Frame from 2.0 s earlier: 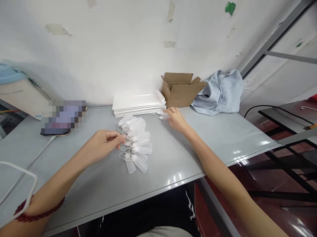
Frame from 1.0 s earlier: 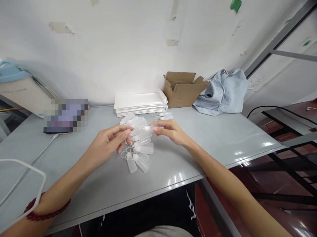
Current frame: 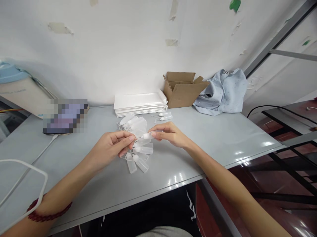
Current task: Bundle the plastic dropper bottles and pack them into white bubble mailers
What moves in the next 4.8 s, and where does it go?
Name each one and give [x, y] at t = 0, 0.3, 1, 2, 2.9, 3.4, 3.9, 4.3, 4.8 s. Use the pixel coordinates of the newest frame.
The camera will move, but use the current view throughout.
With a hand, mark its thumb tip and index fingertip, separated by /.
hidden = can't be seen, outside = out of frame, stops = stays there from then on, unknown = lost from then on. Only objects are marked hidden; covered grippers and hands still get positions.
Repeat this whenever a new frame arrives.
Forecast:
translucent plastic dropper bottle: [151, 135] [151, 135] [150, 137] [148, 138] [142, 143] [142, 143] [142, 143] [142, 143] hidden
translucent plastic dropper bottle: [166, 118] [166, 118] [166, 118] [166, 118] [166, 118] [166, 118] [163, 118] [157, 121] [151, 127]
left hand: [135, 136]/[132, 148] [136, 137]/[132, 148] [136, 137]/[134, 148] [137, 139]/[133, 150] [132, 139]/[124, 152] [127, 135]/[123, 144] [126, 133]/[126, 136] [129, 131]/[132, 139] [134, 138]/[133, 147]
right hand: [151, 134]/[147, 139] [151, 134]/[148, 139] [147, 137]/[143, 139] [145, 139]/[142, 141] [159, 121]/[158, 121] [169, 121]/[165, 118] [164, 120]/[162, 118] [158, 123]/[153, 119] [153, 130]/[149, 125]

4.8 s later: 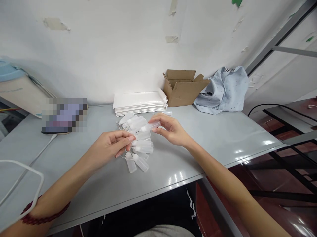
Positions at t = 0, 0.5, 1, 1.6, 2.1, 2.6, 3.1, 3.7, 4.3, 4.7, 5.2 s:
translucent plastic dropper bottle: [151, 126] [151, 126] [150, 128] [150, 129] [150, 130] [149, 131] [150, 135] [148, 141] [150, 134] stops
left hand: [134, 137]/[133, 147] [137, 140]/[136, 144] [135, 137]/[132, 148] [134, 137]/[131, 149] [134, 136]/[131, 147] [133, 135]/[132, 145] [137, 142]/[132, 154] [139, 149]/[136, 158] [134, 136]/[128, 152] [135, 140]/[130, 151] [136, 140]/[128, 153]
right hand: [153, 129]/[149, 124] [153, 129]/[149, 124] [152, 131]/[149, 126] [152, 132]/[149, 126] [151, 133]/[149, 128] [150, 133]/[148, 129] [150, 136]/[149, 133] [150, 139]/[148, 141] [150, 135]/[149, 133] [148, 137]/[147, 136] [150, 136]/[148, 134]

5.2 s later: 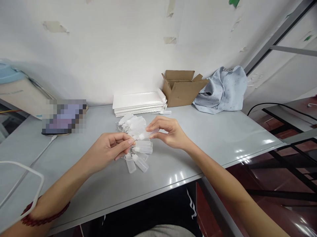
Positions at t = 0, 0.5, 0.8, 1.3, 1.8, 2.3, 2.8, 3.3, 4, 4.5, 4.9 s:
translucent plastic dropper bottle: [166, 113] [166, 113] [166, 113] [166, 113] [166, 113] [166, 113] [166, 113] [166, 113] [166, 113] [167, 108] [142, 112]
left hand: [135, 140]/[128, 153] [134, 140]/[129, 152] [133, 139]/[129, 152] [133, 140]/[129, 152] [136, 142]/[132, 153] [134, 138]/[131, 152] [136, 141]/[131, 153] [135, 138]/[132, 148] [120, 124]/[121, 132] [122, 118]/[124, 123] [122, 115]/[129, 123]
right hand: [149, 136]/[147, 134] [152, 134]/[151, 129] [151, 135]/[150, 130] [151, 136]/[149, 131] [150, 137]/[148, 136] [149, 137]/[147, 135] [148, 139]/[146, 136] [148, 135]/[145, 132] [167, 117]/[161, 113] [165, 114]/[163, 112] [146, 121]/[143, 118]

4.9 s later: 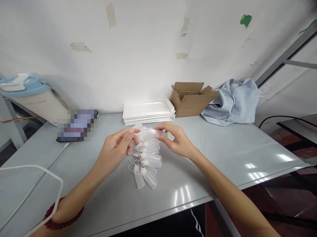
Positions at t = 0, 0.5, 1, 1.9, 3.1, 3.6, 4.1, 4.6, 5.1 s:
translucent plastic dropper bottle: [159, 133] [153, 140] [155, 141] [158, 144] [155, 145] [156, 145] [155, 146] [154, 148] [155, 146]
left hand: [134, 128]/[140, 135] [135, 136]/[135, 145] [136, 140]/[137, 149] [139, 147]/[142, 146] [142, 144]/[144, 150] [142, 144]/[143, 151] [142, 146]/[144, 149] [144, 148]/[145, 152] [143, 144]/[144, 151]
right hand: [157, 134]/[153, 131] [155, 143]/[150, 139] [158, 142]/[152, 138] [158, 146]/[152, 142] [156, 148]/[151, 144] [157, 148]/[150, 145] [157, 149]/[151, 149] [157, 151]/[149, 149] [156, 149]/[150, 146]

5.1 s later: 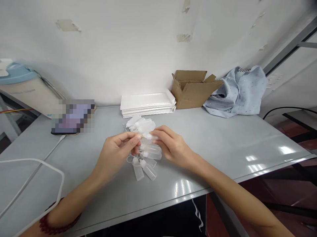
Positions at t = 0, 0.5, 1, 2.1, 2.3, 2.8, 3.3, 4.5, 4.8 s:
white bubble mailer: [147, 101] [147, 101] [147, 101] [147, 101] [147, 101] [144, 102] [144, 100] [183, 136] [184, 125]
left hand: [141, 136]/[143, 143] [142, 140]/[143, 144] [140, 140]/[137, 148] [124, 124]/[126, 125] [120, 122]/[123, 123] [117, 122]/[121, 122] [119, 122]/[121, 123] [162, 109]/[151, 111] [166, 108]/[155, 108]
right hand: [156, 140]/[149, 137] [157, 141]/[148, 139] [153, 145]/[147, 137] [161, 132]/[156, 124] [163, 126]/[159, 121] [159, 104]/[156, 104] [162, 99]/[159, 102] [178, 118]/[178, 114] [167, 128]/[169, 98]

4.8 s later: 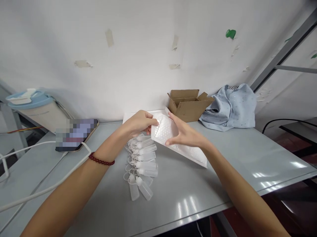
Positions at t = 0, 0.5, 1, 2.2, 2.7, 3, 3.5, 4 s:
translucent plastic dropper bottle: [147, 157] [147, 157] [147, 157] [147, 157] [147, 157] [147, 157] [147, 157] [144, 144]
white bubble mailer: [178, 142] [181, 138] [177, 135] [182, 137] [181, 135] [183, 135] [181, 136] [179, 139]
left hand: [161, 126]/[151, 126] [163, 133]/[159, 136] [155, 119]/[151, 137] [140, 138]/[140, 142] [150, 132]/[152, 131] [130, 148]/[128, 148] [133, 158]/[134, 157] [129, 151]/[128, 153]
right hand: [162, 144]/[164, 115] [168, 147]/[167, 118] [170, 142]/[168, 122] [175, 145]/[168, 129] [176, 142]/[170, 126] [178, 140]/[172, 124] [176, 141]/[170, 127] [175, 144]/[167, 129]

